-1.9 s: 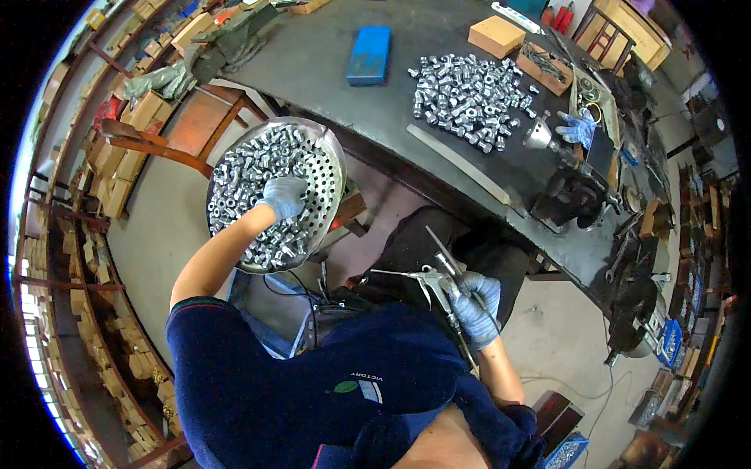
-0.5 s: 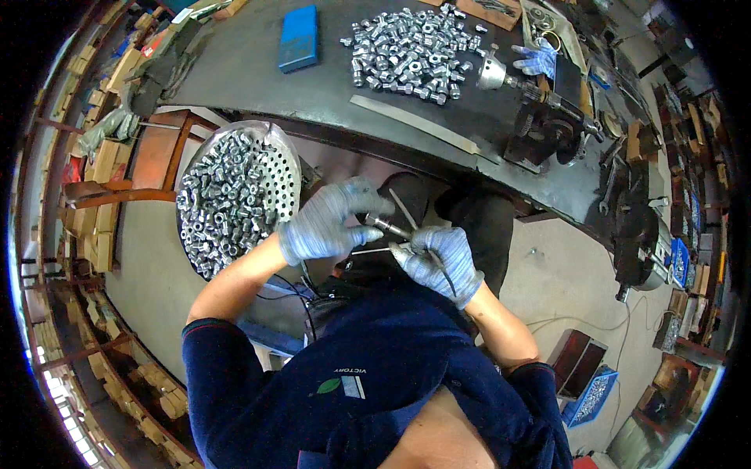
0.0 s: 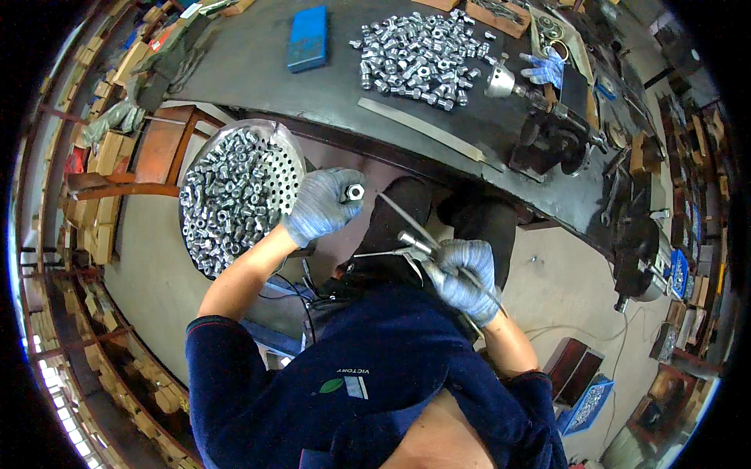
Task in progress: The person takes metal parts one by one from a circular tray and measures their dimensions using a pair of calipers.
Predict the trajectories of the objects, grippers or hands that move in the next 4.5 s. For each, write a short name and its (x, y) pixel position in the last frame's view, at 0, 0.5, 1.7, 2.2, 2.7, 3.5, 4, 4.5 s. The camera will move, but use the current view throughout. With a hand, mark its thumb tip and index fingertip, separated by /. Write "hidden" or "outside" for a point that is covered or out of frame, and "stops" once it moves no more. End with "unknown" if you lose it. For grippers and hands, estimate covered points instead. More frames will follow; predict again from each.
thin round metal file: (441, 250) (418, 246) (441, 243) (445, 246) (443, 246) (438, 241) (448, 252) (422, 248)
cylindrical metal plug gauge: (417, 244) (378, 234) (422, 237) (428, 239) (421, 238) (414, 228) (423, 248) (385, 237)
silver hex fitting: (354, 192) (375, 204) hidden hidden hidden hidden hidden hidden
silver hex fitting: hidden hidden hidden (257, 144) (370, 206) (395, 213) (367, 193) (379, 201)
left hand: (360, 200)/(362, 182) (375, 210)/(381, 197) (259, 171)/(257, 162) (260, 146)/(263, 143) (374, 217)/(379, 205) (396, 219)/(393, 200) (371, 199)/(372, 190) (381, 204)/(384, 194)
right hand: (417, 266)/(442, 273) (384, 255)/(408, 260) (416, 256)/(442, 267) (423, 258)/(447, 270) (419, 258)/(442, 268) (407, 252)/(429, 260) (425, 272)/(455, 283) (387, 261)/(414, 267)

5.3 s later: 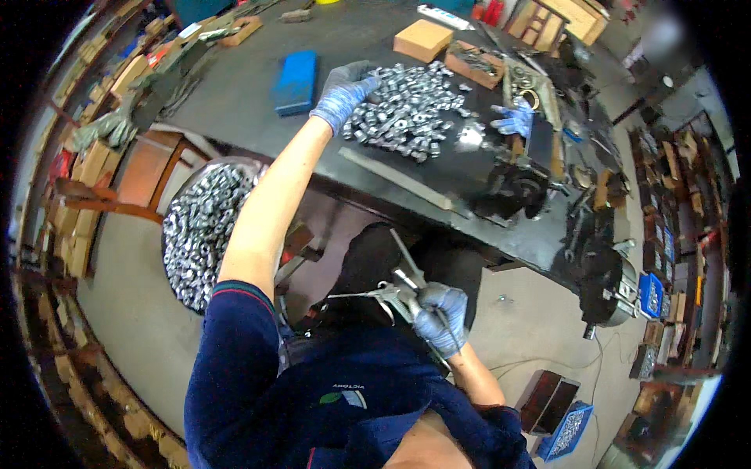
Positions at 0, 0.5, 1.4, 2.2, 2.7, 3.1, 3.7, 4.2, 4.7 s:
thin round metal file: (424, 285) (411, 287) (403, 288) (401, 288) (400, 308) (384, 295) (413, 296) (411, 293) (403, 293)
cylindrical metal plug gauge: (408, 281) (395, 283) (381, 283) (377, 277) (373, 306) (350, 285) (390, 288) (394, 290) (387, 290)
silver hex fitting: hidden hidden (342, 264) (361, 265) (337, 247) (346, 256) (375, 136) hidden hidden
left hand: (381, 80)/(375, 66) (236, 218)/(237, 210) (329, 261)/(352, 258) (365, 275)/(373, 259) (339, 252)/(342, 242) (348, 259)/(349, 250) (378, 144)/(375, 137) (273, 175)/(277, 158) (233, 231)/(234, 223)
right hand: (406, 297)/(420, 310) (391, 298)/(415, 309) (377, 305)/(404, 312) (373, 300)/(398, 307) (376, 334)/(403, 335) (353, 305)/(377, 311) (388, 307)/(411, 316) (392, 307)/(412, 314) (386, 308)/(407, 313)

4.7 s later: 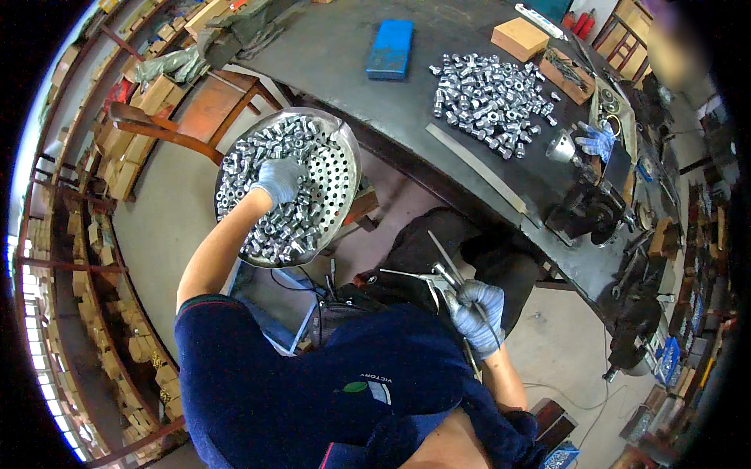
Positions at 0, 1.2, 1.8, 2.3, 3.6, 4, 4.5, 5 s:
thin round metal file: (462, 284) (471, 288) (463, 286) (469, 300) (477, 284) (464, 283) (472, 291) (479, 298)
cylindrical metal plug gauge: (447, 277) (451, 272) (442, 267) (446, 295) (468, 285) (452, 280) (462, 283) (469, 287)
silver hex fitting: hidden (421, 251) (430, 251) (408, 228) (465, 66) hidden hidden hidden
left hand: (296, 183)/(299, 175) (414, 234)/(431, 251) (429, 262)/(436, 245) (415, 232)/(419, 223) (471, 78)/(475, 64) (273, 176)/(271, 162) (266, 190)/(258, 188) (249, 178)/(244, 175)
right hand: (441, 295)/(461, 305) (443, 293)/(464, 304) (433, 291)/(455, 300) (439, 323)/(469, 329) (459, 301)/(476, 317) (449, 298)/(465, 311) (459, 298)/(473, 314) (465, 302)/(474, 315)

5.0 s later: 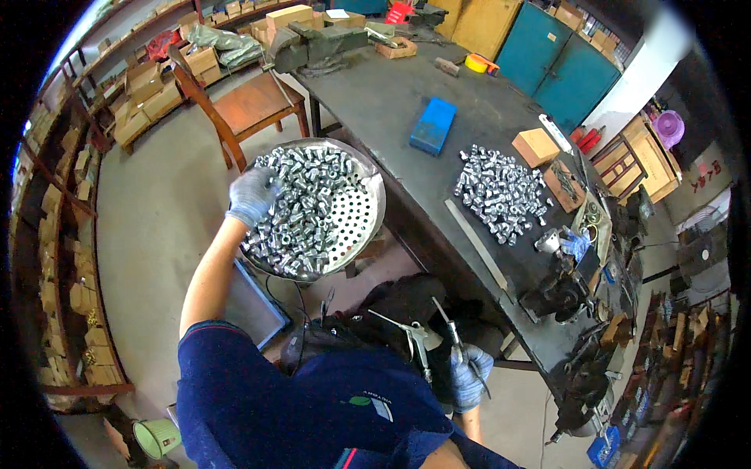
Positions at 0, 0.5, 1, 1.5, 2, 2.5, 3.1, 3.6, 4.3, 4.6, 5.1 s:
thin round metal file: (462, 346) (453, 339) (446, 337) (448, 339) (455, 348) (446, 342) (448, 332) (463, 337) (447, 328) (453, 336) (462, 339)
cylindrical metal plug gauge: (455, 335) (446, 330) (439, 329) (441, 330) (449, 338) (431, 326) (431, 314) (450, 320) (425, 310) (432, 323) (446, 326)
silver hex fitting: hidden hidden hidden hidden (343, 179) (397, 255) (419, 298) (435, 293) (421, 277) (419, 253) (494, 194)
left hand: (280, 185)/(274, 180) (278, 181)/(269, 171) (296, 183)/(284, 171) (335, 194)/(329, 184) (349, 186)/(348, 177) (396, 264)/(406, 251) (418, 309)/(428, 298) (434, 299)/(439, 292) (422, 281)/(430, 275) (422, 262)/(426, 253) (497, 204)/(494, 189)
right hand: (450, 347)/(454, 360) (443, 343)/(446, 357) (435, 343)/(440, 353) (434, 347)/(439, 353) (442, 350)/(446, 362) (426, 342)/(437, 356) (422, 335)/(439, 348) (440, 337)/(454, 352) (421, 327)/(434, 339) (424, 344)/(440, 352) (436, 344)/(451, 359)

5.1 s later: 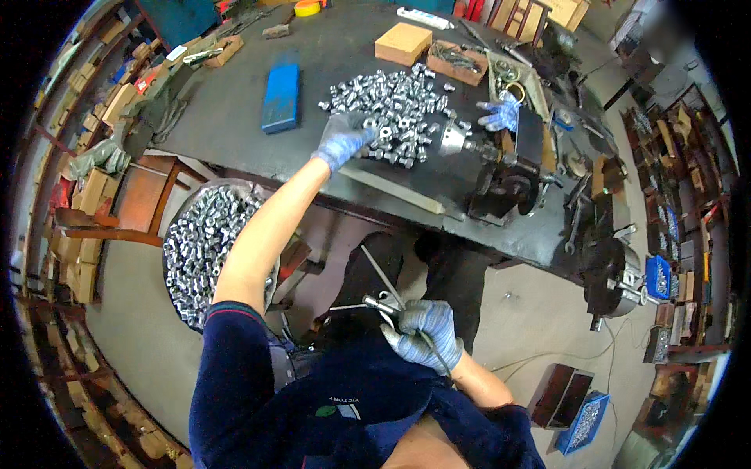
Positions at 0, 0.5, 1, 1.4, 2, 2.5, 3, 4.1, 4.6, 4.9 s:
thin round metal file: (406, 308) (404, 311) (402, 313) (401, 306) (391, 301) (400, 303) (402, 315) (417, 301) (400, 298) (406, 302)
cylindrical metal plug gauge: (380, 306) (380, 306) (381, 309) (382, 302) (361, 295) (369, 292) (377, 319) (397, 296) (381, 297) (386, 296)
silver hex fitting: hidden hidden hidden (264, 240) (340, 287) (351, 281) (330, 256) (345, 95) hidden hidden
left hand: (378, 132)/(370, 119) (270, 216)/(273, 205) (254, 239)/(262, 230) (266, 244)/(269, 234) (343, 293)/(348, 280) (354, 291)/(361, 278) (334, 261)/(337, 249) (351, 106)/(349, 91) (256, 226)/(256, 211) (253, 229)/(251, 220)
right hand: (380, 330)/(406, 335) (385, 328)/(406, 333) (382, 330)/(405, 333) (379, 324)/(403, 326) (361, 321)/(391, 322) (371, 311)/(391, 314) (383, 345)/(414, 341) (392, 314)/(418, 323) (387, 314)/(405, 320) (390, 313)/(410, 320)

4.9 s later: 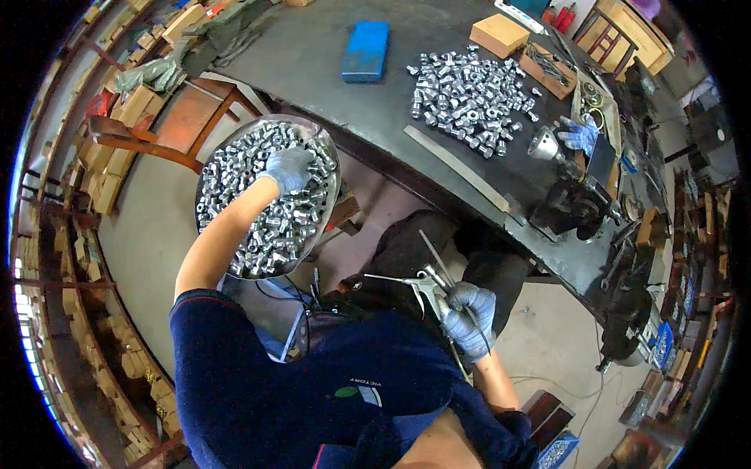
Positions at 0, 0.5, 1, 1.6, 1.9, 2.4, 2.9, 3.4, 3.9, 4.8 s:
thin round metal file: (455, 290) (451, 284) (443, 279) (444, 285) (460, 295) (439, 288) (461, 289) (458, 290) stops
cylindrical metal plug gauge: (438, 279) (429, 274) (417, 263) (419, 269) (436, 286) (405, 268) (440, 279) stops
silver hex fitting: hidden (374, 222) (397, 245) (405, 253) (388, 219) (402, 237) (445, 127) hidden hidden hidden
left hand: (306, 173)/(306, 164) (373, 230)/(382, 214) (397, 258)/(405, 240) (403, 263)/(413, 247) (395, 226)/(403, 216) (402, 241)/(413, 230) (450, 135)/(450, 119) (357, 134)/(362, 119) (298, 169)/(294, 161) (301, 178)/(293, 174)
right hand: (436, 297)/(454, 309) (422, 298)/(448, 306) (410, 292)/(437, 298) (417, 286)/(433, 299) (432, 309)/(456, 319) (406, 291)/(430, 305) (435, 295)/(452, 309) stops

